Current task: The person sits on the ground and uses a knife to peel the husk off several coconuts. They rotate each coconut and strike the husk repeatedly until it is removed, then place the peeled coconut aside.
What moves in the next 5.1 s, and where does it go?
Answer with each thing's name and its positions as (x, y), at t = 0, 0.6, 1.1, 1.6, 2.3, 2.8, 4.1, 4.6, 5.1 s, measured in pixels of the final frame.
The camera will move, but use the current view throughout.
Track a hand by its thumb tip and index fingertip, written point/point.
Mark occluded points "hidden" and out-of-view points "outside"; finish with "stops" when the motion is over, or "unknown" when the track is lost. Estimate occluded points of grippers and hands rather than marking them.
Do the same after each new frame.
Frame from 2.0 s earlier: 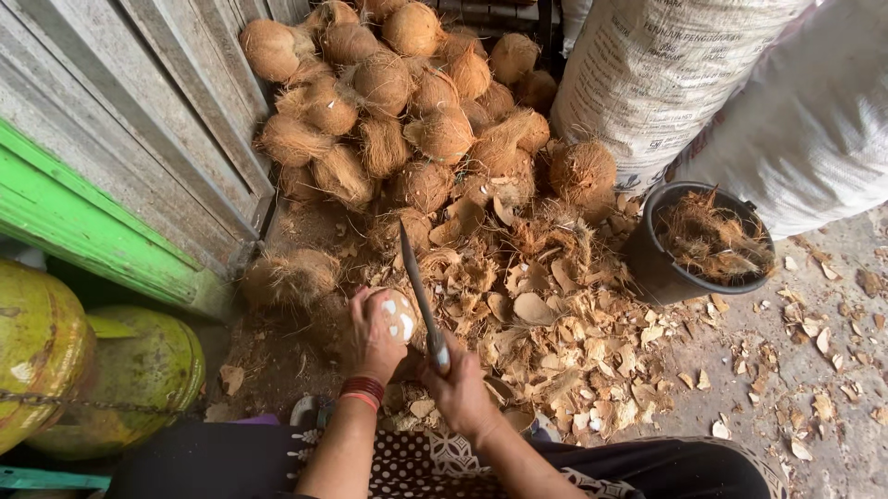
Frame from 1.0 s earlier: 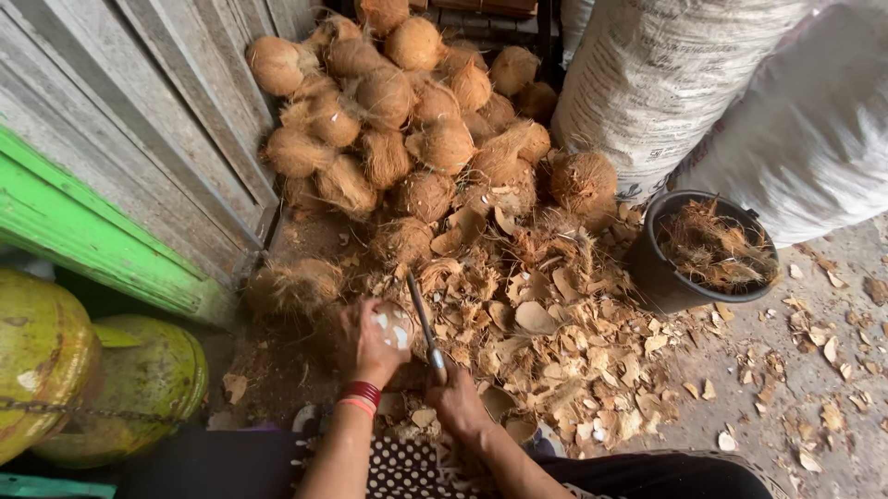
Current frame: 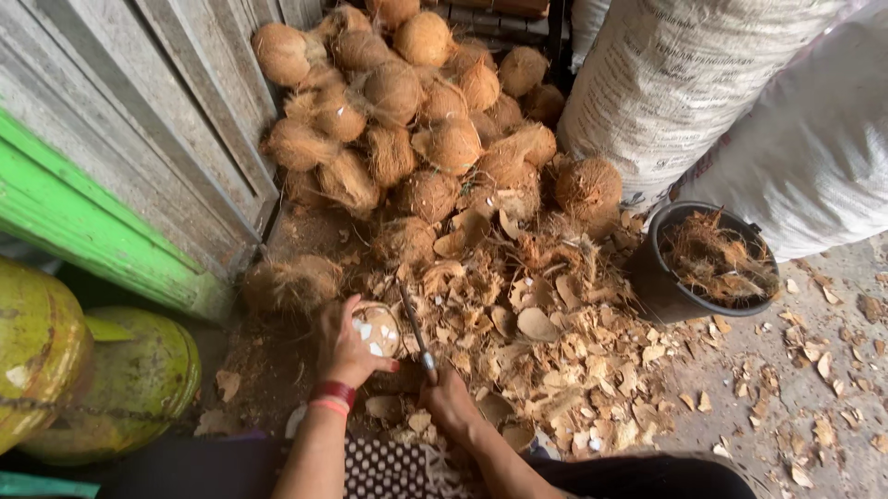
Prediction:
partly shelled coconut with white patches: (373, 333) (373, 333) (374, 328) (376, 327) (383, 327) (393, 310) (383, 324) stops
large metal knife: (416, 333) (416, 328) (407, 338) (423, 334) (425, 329) (443, 343) (426, 313) (434, 317) (415, 330)
left hand: (394, 365)/(355, 294) (393, 361)/(364, 299) (392, 353)/(363, 292) (393, 363)/(371, 288) (397, 345)/(365, 286) (408, 343)/(392, 289) (394, 357)/(386, 299) (391, 345)/(378, 291) (377, 345)/(377, 298)
right hand: (427, 389)/(420, 386) (424, 397)/(422, 392) (419, 405)/(419, 399) (432, 389)/(430, 388) (426, 394)/(426, 391) (443, 378)/(439, 379) (433, 387)/(432, 380) (432, 384)/(435, 376) (429, 394)/(427, 384)

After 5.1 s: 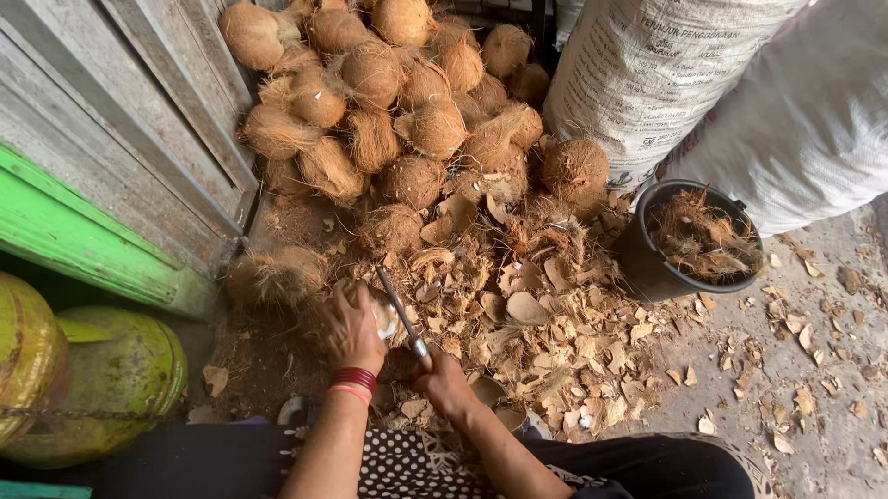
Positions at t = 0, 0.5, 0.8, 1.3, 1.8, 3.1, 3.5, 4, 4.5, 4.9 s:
large metal knife: (404, 319) (416, 331) (410, 285) (419, 282) (427, 287) (410, 304) (418, 326) (403, 321) (411, 297) (410, 310)
left hand: (364, 335)/(363, 287) (375, 347)/(353, 288) (380, 333)/(373, 281) (386, 323)/(376, 274) (389, 323)/(365, 273) (395, 323)/(349, 285) (386, 341)/(358, 286) (396, 334)/(344, 286) (397, 333)/(372, 276) (388, 340)/(370, 281)
right hand: (419, 382)/(417, 372) (423, 379)/(417, 383) (422, 369)/(423, 364) (429, 362)/(432, 360) (424, 363)/(428, 359) (418, 375)/(418, 371) (419, 378)/(417, 372) (412, 370)/(406, 367) (422, 367)/(418, 357) (427, 373)/(416, 365)

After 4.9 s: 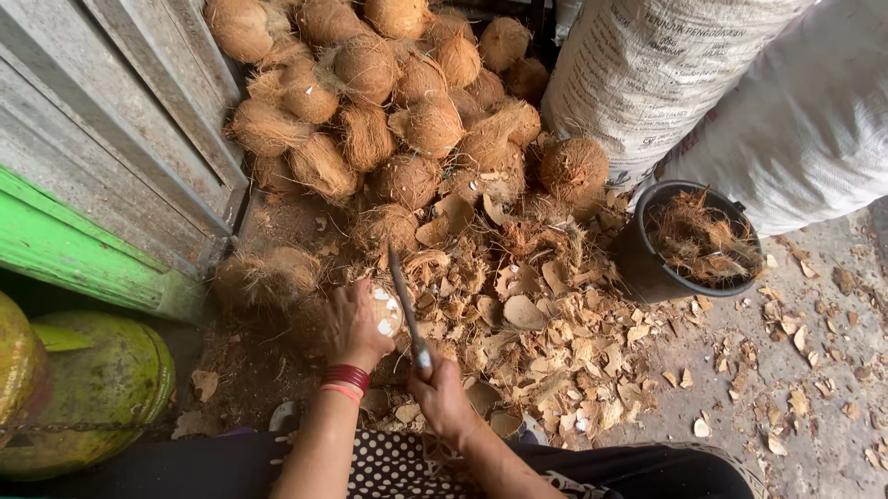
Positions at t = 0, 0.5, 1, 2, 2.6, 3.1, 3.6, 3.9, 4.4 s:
large metal knife: (408, 313) (413, 315) (395, 295) (396, 316) (377, 313) (396, 317) (386, 324) (428, 309) (405, 320)
right hand: (425, 379)/(413, 370) (413, 378)/(416, 375) (413, 375)/(410, 367) (416, 380)/(415, 375) (420, 387)/(410, 381) (430, 384)/(421, 377) (415, 390)/(416, 387) (428, 377)/(429, 368) (406, 390)/(403, 374)

